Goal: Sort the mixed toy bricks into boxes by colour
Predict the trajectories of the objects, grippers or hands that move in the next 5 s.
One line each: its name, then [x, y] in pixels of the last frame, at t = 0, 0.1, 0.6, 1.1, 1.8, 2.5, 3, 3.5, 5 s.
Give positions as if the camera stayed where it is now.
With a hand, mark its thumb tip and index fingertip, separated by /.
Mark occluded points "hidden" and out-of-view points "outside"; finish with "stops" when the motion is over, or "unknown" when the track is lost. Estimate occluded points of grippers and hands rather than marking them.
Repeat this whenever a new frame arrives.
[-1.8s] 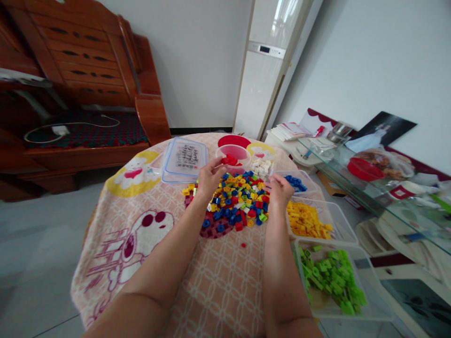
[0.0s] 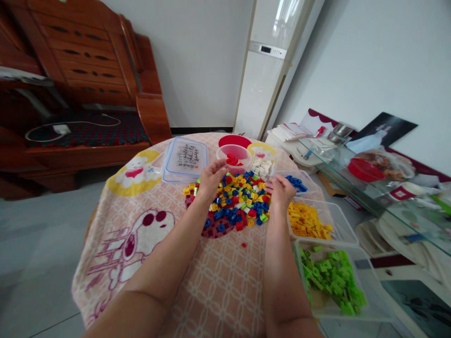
red toy brick: hidden hidden [229, 175] [228, 163] hidden hidden hidden hidden hidden
red toy brick: hidden hidden hidden hidden [271, 188] [251, 185] [227, 161] hidden hidden
left hand: [228, 169]/[226, 162] [228, 170]/[227, 164] [232, 181]/[229, 182] [228, 166]/[226, 164] [242, 178]/[245, 173] [253, 191]/[254, 186] [230, 168]/[227, 161] [230, 167]/[229, 161] [214, 153]/[214, 152]
right hand: [273, 179]/[274, 174] [274, 179]/[274, 174] [274, 180]/[273, 174] [273, 179]/[273, 174] [267, 190]/[266, 190] [253, 180]/[254, 183] [260, 178]/[257, 181] [262, 204]/[262, 204] [230, 219]/[220, 212]

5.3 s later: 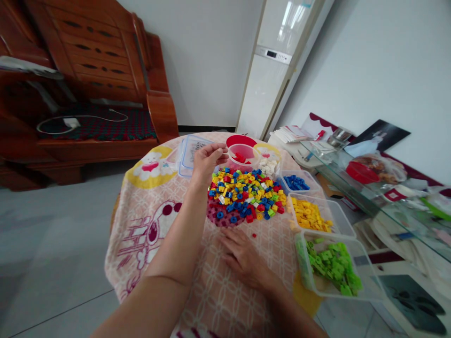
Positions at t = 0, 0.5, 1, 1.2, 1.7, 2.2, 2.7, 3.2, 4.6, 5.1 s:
left hand: [225, 149]/[225, 147] [218, 147]/[218, 145] [220, 148]/[220, 146] [221, 148]/[221, 147] [220, 149]/[220, 147] [223, 151]/[222, 151] [234, 159]/[231, 160] [237, 165]/[235, 164] stops
right hand: [223, 256]/[214, 238] [238, 206]/[232, 196] [255, 233]/[246, 224] [256, 257]/[247, 245] [260, 214]/[255, 210] [264, 190]/[258, 190] [284, 178]/[279, 177] [269, 190]/[267, 189] [279, 191]/[273, 186] [283, 184]/[278, 180]

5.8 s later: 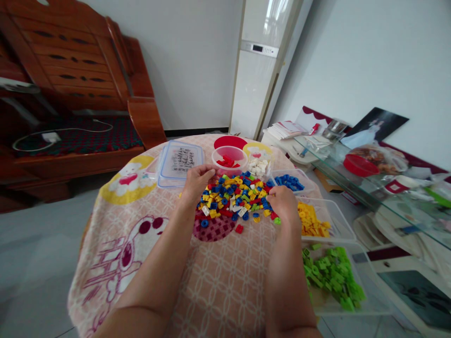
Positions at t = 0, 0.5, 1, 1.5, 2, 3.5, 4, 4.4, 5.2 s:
right hand: [269, 195]/[267, 197] [268, 194]/[263, 202] [267, 196]/[262, 203] [276, 185]/[269, 185] [274, 183]/[269, 182] [267, 194]/[262, 196] [264, 205]/[260, 204] [266, 203]/[261, 203] [268, 194]/[264, 200]

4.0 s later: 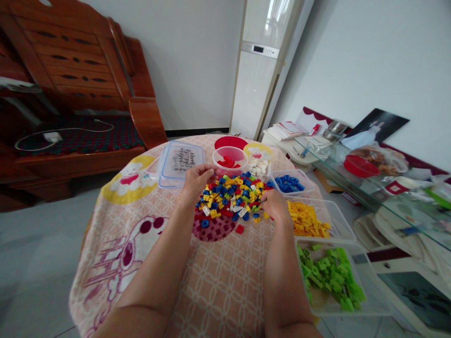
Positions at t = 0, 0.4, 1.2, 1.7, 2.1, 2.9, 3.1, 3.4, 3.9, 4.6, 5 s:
right hand: [264, 205]/[260, 204] [266, 203]/[262, 204] [268, 194]/[264, 201] [265, 197]/[261, 203] [277, 185]/[270, 187] [252, 189]/[248, 189] [246, 192]/[245, 191] [246, 194]/[244, 193] [242, 194]/[243, 193] [280, 182]/[287, 177] [257, 184]/[253, 183]

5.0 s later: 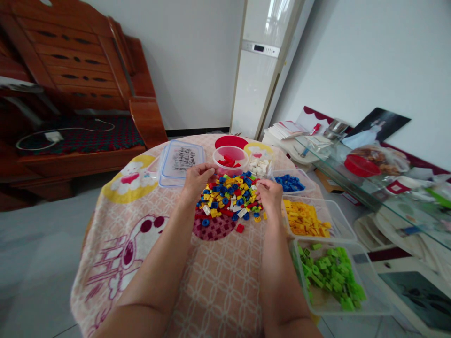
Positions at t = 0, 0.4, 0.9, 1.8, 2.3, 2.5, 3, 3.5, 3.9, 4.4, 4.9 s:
right hand: [257, 184]/[254, 183] [247, 196]/[246, 191] [246, 196]/[245, 194] [262, 179]/[260, 178] [230, 191]/[231, 191] [234, 187]/[234, 186] [281, 178]/[286, 178] [256, 178]/[253, 174] [235, 190]/[225, 188] [235, 192]/[231, 188] [246, 184]/[241, 183]

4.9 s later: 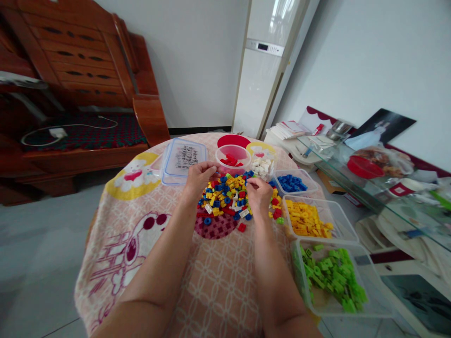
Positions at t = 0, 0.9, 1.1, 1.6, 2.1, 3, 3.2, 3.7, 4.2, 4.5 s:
blue toy brick: hidden hidden [227, 179] [236, 181] hidden hidden hidden hidden hidden hidden
left hand: [220, 168]/[219, 168] [218, 190]/[222, 184] [225, 183]/[226, 180] [238, 180]/[240, 177] [219, 175]/[224, 174] [235, 181]/[237, 182] [238, 183]/[240, 184] [222, 188]/[226, 183] [221, 188]/[225, 186] [220, 189]/[224, 187]
right hand: [248, 184]/[244, 182] [273, 181]/[271, 176] [262, 179]/[258, 176] [233, 186]/[231, 183] [287, 180]/[296, 179] [241, 181]/[240, 177] [239, 182]/[238, 179] [286, 179]/[293, 178] [287, 181]/[302, 174] [281, 180]/[290, 173]

